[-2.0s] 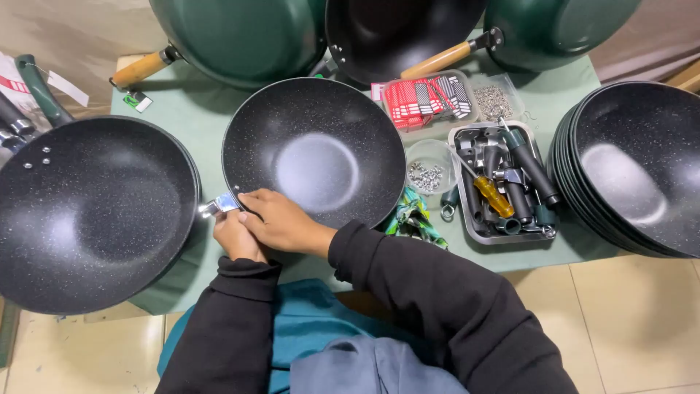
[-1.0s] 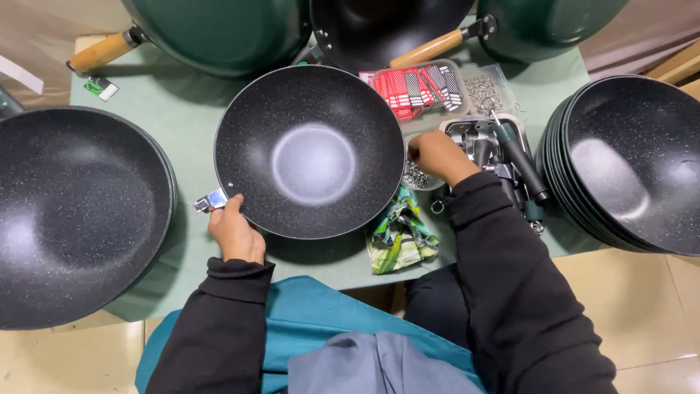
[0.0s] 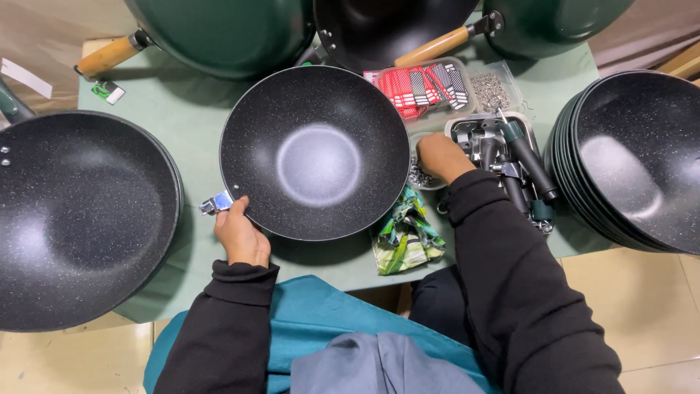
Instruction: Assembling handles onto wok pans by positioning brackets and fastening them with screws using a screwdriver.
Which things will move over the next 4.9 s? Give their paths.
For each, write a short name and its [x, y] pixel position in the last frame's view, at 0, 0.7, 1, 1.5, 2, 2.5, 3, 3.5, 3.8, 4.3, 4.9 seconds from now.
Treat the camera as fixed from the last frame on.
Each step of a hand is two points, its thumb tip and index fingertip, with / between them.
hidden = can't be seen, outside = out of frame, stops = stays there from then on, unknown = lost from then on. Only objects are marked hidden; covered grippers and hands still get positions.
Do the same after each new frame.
left hand: [247, 199]/[236, 196] [245, 199]/[236, 198] [245, 199]/[236, 197] [225, 196]/[235, 194] [229, 201]/[235, 194] [222, 197]/[233, 195] [218, 221]/[239, 208] [237, 207]/[239, 202] [245, 206]/[241, 198] stops
right hand: [425, 161]/[427, 158] [428, 159]/[430, 158] [427, 161]/[430, 162] [425, 156]/[427, 161] [430, 160]/[433, 160] [345, 163]/[349, 163] [237, 226]/[237, 218] [239, 170]/[237, 169] [253, 184]/[252, 182] [247, 191]/[247, 188] [250, 189]/[248, 188]

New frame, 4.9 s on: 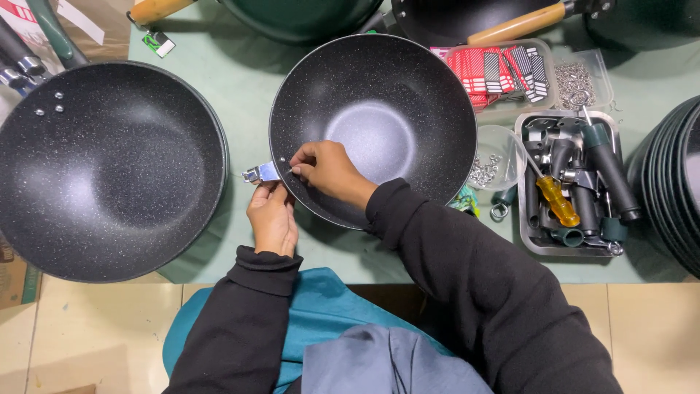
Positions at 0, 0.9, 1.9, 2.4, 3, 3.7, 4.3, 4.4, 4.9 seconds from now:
left hand: [291, 179]/[280, 168] [293, 176]/[278, 167] [294, 181]/[280, 168] [292, 180]/[278, 165] [291, 182]/[280, 168] [290, 190]/[281, 174] [286, 189]/[278, 180] [288, 188]/[281, 180] [287, 191]/[288, 188]
right hand: [294, 167]/[293, 165] [297, 167]/[295, 165] [293, 167]/[293, 165] [296, 170]/[295, 169] [302, 174]/[294, 169] [296, 191]/[298, 186] stops

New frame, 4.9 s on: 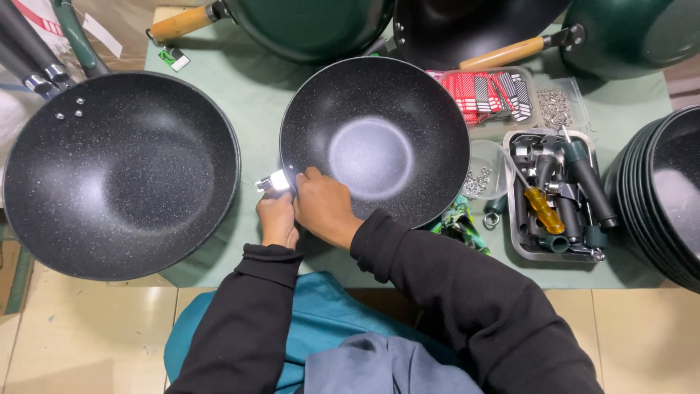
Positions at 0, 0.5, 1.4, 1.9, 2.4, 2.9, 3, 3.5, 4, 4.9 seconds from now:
left hand: [292, 198]/[293, 195] [295, 192]/[292, 187] [301, 188]/[297, 181] [299, 191]/[293, 183] [301, 189]/[293, 178] [295, 191]/[291, 183] [297, 189]/[292, 180] [296, 190]/[292, 185] [296, 187]/[290, 184] [293, 191]/[294, 192]

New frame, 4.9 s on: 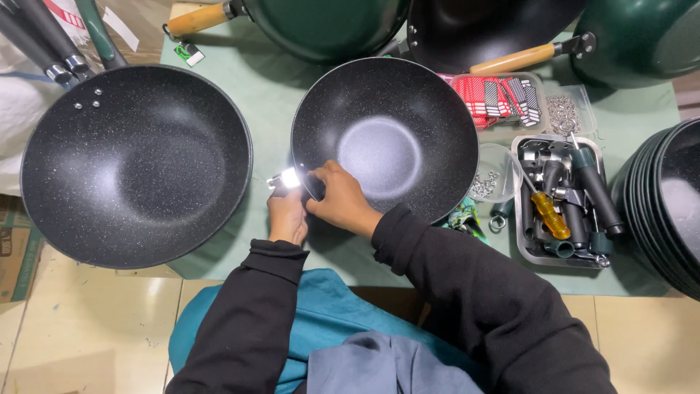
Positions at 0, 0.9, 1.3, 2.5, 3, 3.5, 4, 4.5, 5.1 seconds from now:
small green wok with black speckled interior: [384, 146] [383, 146] [384, 145] [373, 148] [358, 139] [378, 101] [376, 138] [379, 140] [373, 145]
chrome handle bracket: [284, 178] [284, 180] [284, 178] [271, 171] [285, 147] [432, 85] [462, 116] [466, 119] [463, 123]
left hand: [300, 189]/[302, 190] [302, 182]/[300, 181] [305, 184]/[304, 183] [295, 179]/[295, 186] [286, 159]/[284, 166] [414, 98]/[404, 97] [444, 117]/[440, 117] [438, 118]/[438, 120] [442, 123]/[442, 117]
right hand: [313, 201]/[313, 178] [313, 200]/[313, 177] [313, 200]/[313, 178] [306, 190]/[306, 187] [308, 178]/[309, 165] [408, 124]/[405, 96] [441, 136]/[438, 132] [444, 137]/[443, 133] [445, 142]/[452, 153]

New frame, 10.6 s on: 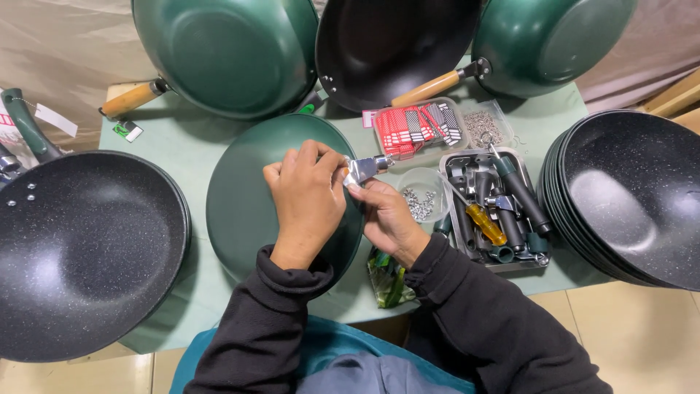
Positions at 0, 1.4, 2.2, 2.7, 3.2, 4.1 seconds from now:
small green wok with black speckled interior: [285, 201] [285, 202] [285, 202] [284, 201] [285, 202] [273, 195]
chrome handle bracket: [365, 169] [364, 169] [365, 170] [363, 171] [362, 171] [319, 162]
left hand: [339, 169]/[340, 168] [339, 172]/[339, 172] [339, 169]/[339, 171] [338, 170]/[342, 172] [339, 166]/[338, 172] [295, 169]/[291, 172]
right hand: [349, 184]/[349, 188] [349, 184]/[349, 189] [349, 185]/[348, 186] [348, 187]/[348, 188] [348, 185]/[346, 187] [298, 221]/[300, 181]

